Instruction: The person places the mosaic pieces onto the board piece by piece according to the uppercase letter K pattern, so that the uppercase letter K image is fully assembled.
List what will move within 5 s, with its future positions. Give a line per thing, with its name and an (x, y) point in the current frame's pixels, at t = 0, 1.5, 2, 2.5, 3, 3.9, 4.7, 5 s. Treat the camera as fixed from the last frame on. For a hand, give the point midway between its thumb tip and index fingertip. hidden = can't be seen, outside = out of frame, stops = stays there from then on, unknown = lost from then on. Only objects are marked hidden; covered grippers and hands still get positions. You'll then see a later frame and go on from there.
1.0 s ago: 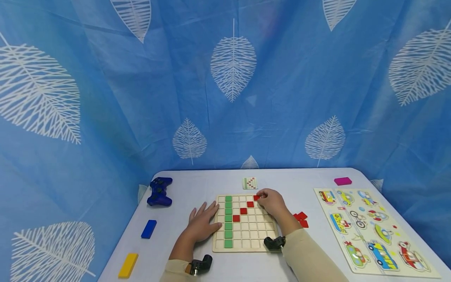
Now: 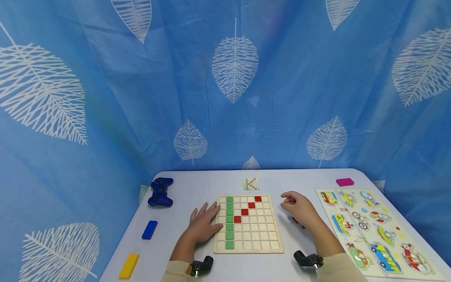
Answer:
red square tile: hidden (306, 224) (305, 225) (303, 215) (272, 215) (248, 223) (247, 226) (248, 227)
right hand: (283, 202) (307, 227) (307, 227) (305, 219) (274, 219) (249, 226) (249, 229) (249, 230)

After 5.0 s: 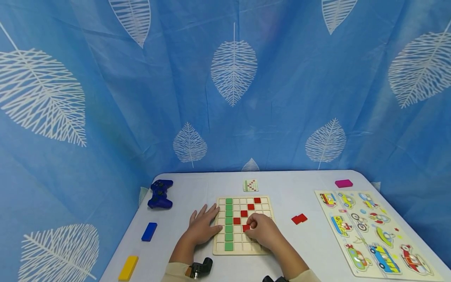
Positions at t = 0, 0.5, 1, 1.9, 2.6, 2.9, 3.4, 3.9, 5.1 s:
red square tile: (302, 218) (302, 218) (302, 218) hidden (302, 218) (302, 219) (302, 220) (301, 219) (258, 227)
right hand: (248, 231) (247, 231) (247, 226) (300, 215) (302, 219) (303, 220) (302, 222) (300, 221) (257, 230)

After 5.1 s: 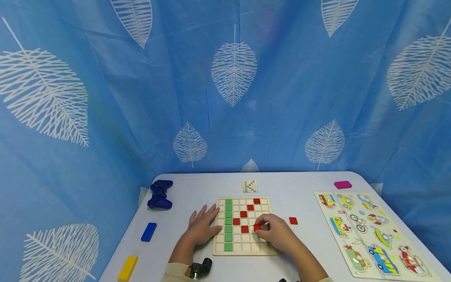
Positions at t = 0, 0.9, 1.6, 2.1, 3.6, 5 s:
red square tile: (257, 227) (254, 234) (253, 236) stops
right hand: (256, 231) (254, 239) (254, 241) (254, 240) (293, 222) (289, 225)

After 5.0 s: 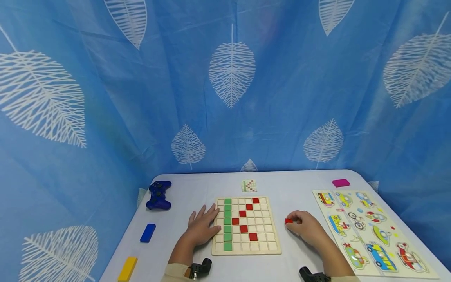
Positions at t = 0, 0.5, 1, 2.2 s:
red square tile: (289, 221) (274, 229) (264, 243) (263, 245)
right hand: (289, 224) (273, 234) (265, 248) (263, 249)

